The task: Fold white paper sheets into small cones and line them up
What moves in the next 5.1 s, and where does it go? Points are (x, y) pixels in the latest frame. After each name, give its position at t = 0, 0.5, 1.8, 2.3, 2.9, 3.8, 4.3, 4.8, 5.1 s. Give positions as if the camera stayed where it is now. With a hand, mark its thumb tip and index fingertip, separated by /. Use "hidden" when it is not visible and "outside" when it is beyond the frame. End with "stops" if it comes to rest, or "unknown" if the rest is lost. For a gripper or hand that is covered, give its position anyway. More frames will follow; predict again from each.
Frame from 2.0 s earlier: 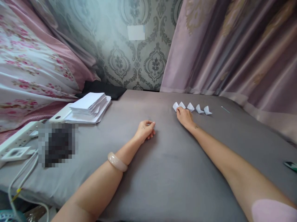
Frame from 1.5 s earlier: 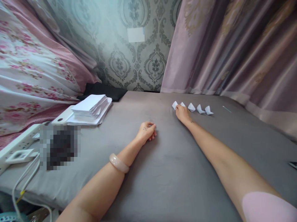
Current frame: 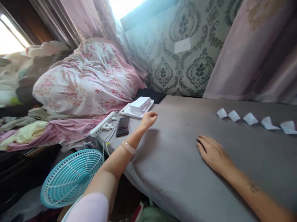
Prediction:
white paper sheet: (140, 102) (140, 102) (144, 100) (143, 100) (133, 87) (197, 132) (197, 132) (196, 121) (198, 129)
left hand: (156, 116)/(158, 115) (142, 103)/(139, 102) (145, 107)/(141, 107) (144, 106)/(140, 106) (136, 96)/(136, 95) (184, 135)/(188, 132) (180, 140)/(191, 136) (189, 126)/(189, 127) (191, 131)/(190, 130)
right hand: (199, 143)/(196, 139) (198, 143)/(197, 139) (198, 143)/(197, 139) (198, 143)/(196, 139) (199, 143)/(196, 139) (208, 140)/(204, 139) (207, 140)/(206, 142) (229, 124)/(214, 130) (219, 128)/(210, 131)

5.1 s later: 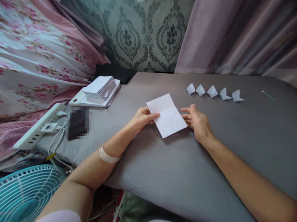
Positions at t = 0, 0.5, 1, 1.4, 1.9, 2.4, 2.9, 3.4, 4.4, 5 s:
left hand: (162, 114)/(161, 113) (157, 116)/(150, 106) (154, 121)/(161, 119) (160, 117)/(158, 120) (161, 117)/(156, 120) (158, 117)/(159, 114) (159, 126)/(165, 124) (156, 126)/(158, 128) (161, 124)/(167, 123) (161, 124)/(167, 122)
right hand: (189, 106)/(180, 110) (179, 125)/(171, 119) (177, 121)/(176, 122) (177, 118)/(179, 123) (177, 118)/(181, 123) (178, 119)/(181, 120) (183, 125)/(168, 120) (187, 119)/(179, 118) (175, 127)/(169, 122) (172, 125)/(172, 126)

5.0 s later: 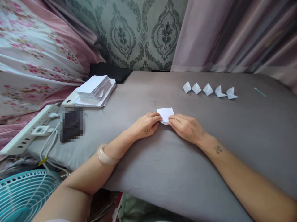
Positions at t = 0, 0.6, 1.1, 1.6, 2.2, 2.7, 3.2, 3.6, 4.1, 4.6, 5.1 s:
left hand: (158, 123)/(164, 121) (159, 120)/(161, 120) (160, 120)/(159, 122) (160, 119)/(157, 123) (160, 120)/(161, 120) (157, 131)/(160, 131) (152, 122)/(157, 125) (161, 118)/(158, 119) (157, 122)/(163, 119) (158, 127)/(163, 125) (162, 123)/(162, 124)
right hand: (169, 123)/(169, 125) (172, 123)/(169, 119) (172, 118)/(172, 121) (171, 117)/(174, 120) (172, 117)/(174, 116) (173, 126)/(163, 122) (174, 123)/(171, 125) (172, 121)/(170, 118) (174, 118)/(170, 120) (172, 126)/(171, 126) (172, 121)/(172, 124)

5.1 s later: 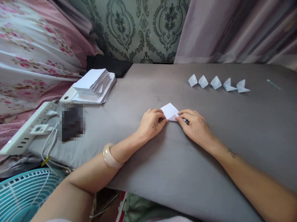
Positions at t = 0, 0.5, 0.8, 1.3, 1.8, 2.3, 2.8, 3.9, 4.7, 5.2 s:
left hand: (166, 120)/(167, 121) (167, 117)/(166, 120) (167, 117)/(165, 120) (166, 117)/(164, 118) (166, 117)/(164, 119) (159, 116)/(166, 114) (163, 123)/(172, 116) (159, 124)/(169, 120) (159, 111)/(157, 112) (163, 125)/(165, 120)
right hand: (178, 118)/(177, 121) (177, 117)/(179, 121) (177, 117)/(180, 122) (177, 116)/(180, 122) (177, 116)/(180, 121) (177, 117)/(180, 122) (177, 116)/(180, 121) (176, 121)/(171, 116) (167, 128)/(169, 118) (172, 121)/(166, 118)

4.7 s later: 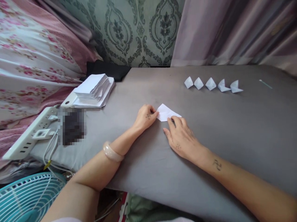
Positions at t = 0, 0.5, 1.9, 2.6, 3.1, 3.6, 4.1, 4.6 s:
left hand: (157, 113)/(156, 114) (161, 126)/(163, 121) (164, 118)/(163, 119) (162, 117)/(160, 119) (162, 117)/(160, 119) (162, 117)/(160, 119) (161, 116)/(159, 119) (175, 136)/(168, 123)
right hand: (165, 129)/(166, 119) (169, 122)/(163, 119) (180, 124)/(170, 126) (180, 126)/(167, 127) (179, 126)/(167, 127) (178, 127)/(167, 127) (179, 128)/(168, 129) (176, 128)/(163, 120)

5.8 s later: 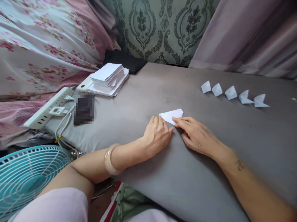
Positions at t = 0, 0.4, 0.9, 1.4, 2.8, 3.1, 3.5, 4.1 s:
white paper sheet: (171, 116) (173, 116) (170, 120) (173, 120) stops
left hand: (174, 129)/(165, 121) (166, 116)/(164, 114) (163, 112)/(168, 110) (163, 115)/(168, 116) (169, 117)/(170, 119) (169, 118)/(170, 120) (160, 124)/(164, 126) (169, 120)/(163, 125)
right hand: (184, 131)/(172, 119) (177, 132)/(172, 127) (175, 123)/(172, 121) (174, 123)/(175, 112) (182, 119)/(179, 120) (184, 120)/(177, 121) (188, 125)/(180, 124) (177, 126)/(177, 121)

